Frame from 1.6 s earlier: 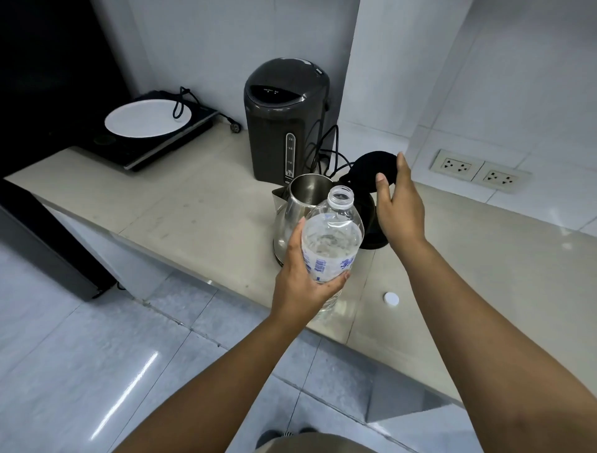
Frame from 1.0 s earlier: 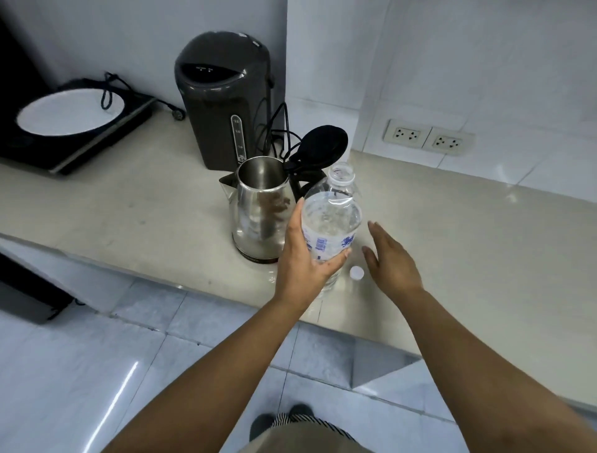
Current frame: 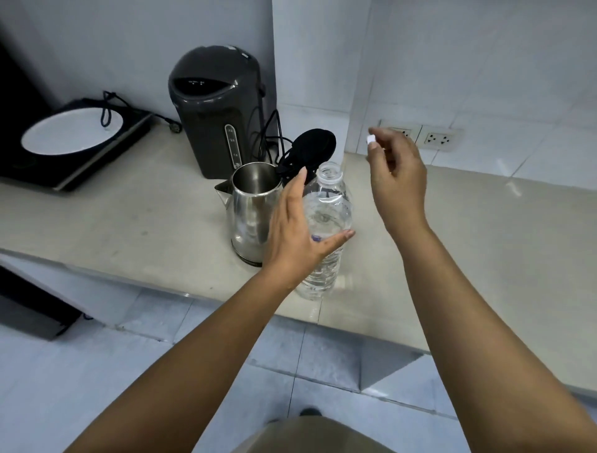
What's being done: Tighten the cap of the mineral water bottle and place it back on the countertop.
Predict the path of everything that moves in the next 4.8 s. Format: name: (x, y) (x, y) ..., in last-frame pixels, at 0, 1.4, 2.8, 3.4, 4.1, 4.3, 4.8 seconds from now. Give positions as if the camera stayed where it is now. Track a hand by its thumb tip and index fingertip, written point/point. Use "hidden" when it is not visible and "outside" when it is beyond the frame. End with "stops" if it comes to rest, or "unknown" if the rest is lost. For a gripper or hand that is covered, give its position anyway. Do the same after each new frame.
clear plastic water bottle: (325, 237) (323, 248) (342, 234) (333, 229) (332, 235) (330, 233) (357, 208)
white bottle cap: (371, 139) (330, 168) hidden hidden (346, 162) (343, 164) (383, 145)
left hand: (352, 229)/(299, 169) (349, 228)/(305, 159) (364, 223)/(324, 172) (353, 226)/(319, 168) (335, 254)/(302, 209) (332, 262)/(303, 214) (357, 242)/(328, 198)
right hand: (375, 140)/(369, 132) (322, 172)/(322, 155) (332, 154)/(357, 163) (325, 151)/(354, 162) (325, 164)/(356, 162) (316, 194)/(341, 173) (348, 178)/(374, 158)

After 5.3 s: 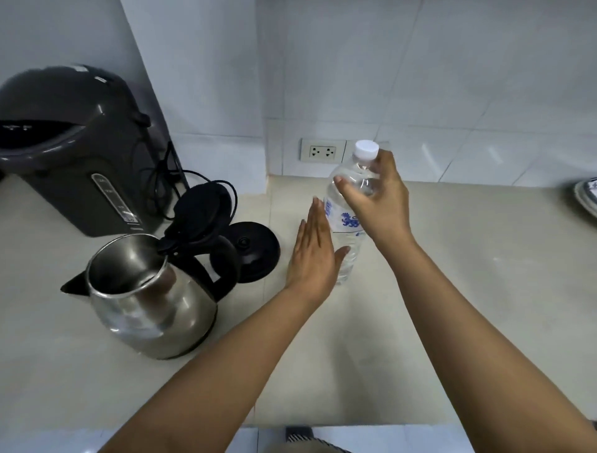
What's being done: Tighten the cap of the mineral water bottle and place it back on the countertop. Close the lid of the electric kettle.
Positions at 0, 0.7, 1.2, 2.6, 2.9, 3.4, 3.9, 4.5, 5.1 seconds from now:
clear plastic water bottle: (349, 217) (378, 168) stops
white bottle cap: (366, 149) (396, 104) stops
steel electric kettle with black lid: (154, 297) (154, 297) (154, 297) (151, 304) (148, 307) (143, 309) (138, 310) (138, 310) (169, 295)
left hand: (346, 242)/(317, 203) (368, 183)/(349, 150) (365, 191)/(346, 159) (99, 307)/(66, 266) (100, 314)/(66, 267) (104, 317)/(64, 267) (110, 312)/(58, 268) (118, 306)/(63, 268) (134, 303)/(88, 261)
right hand: (338, 175)/(360, 157) (373, 122)/(392, 113) (375, 133)/(408, 111) (154, 208)/(164, 170) (91, 274)/(88, 231) (94, 292)/(91, 251) (118, 272)/(116, 232) (204, 257)/(211, 216) (236, 251)/(240, 235)

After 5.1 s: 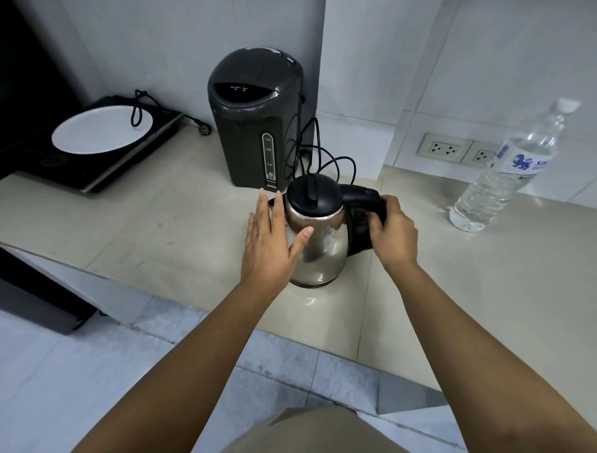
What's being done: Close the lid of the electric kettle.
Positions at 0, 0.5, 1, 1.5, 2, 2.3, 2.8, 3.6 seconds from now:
steel electric kettle with black lid: (317, 234) (369, 197) (379, 184) (380, 186) (379, 192) stops
left hand: (309, 226)/(276, 190) (363, 182)/(336, 147) (382, 164)/(356, 137) (383, 165)/(355, 140) (378, 173)/(353, 144) (385, 168)/(356, 138) (408, 171)/(386, 135) (405, 176)/(386, 135)
right hand: (374, 212)/(378, 201) (430, 186)/(438, 179) (434, 174)/(443, 170) (431, 176)/(439, 170) (429, 188)/(442, 170) (431, 187)/(452, 166) (426, 176)/(444, 155) (423, 188)/(448, 160)

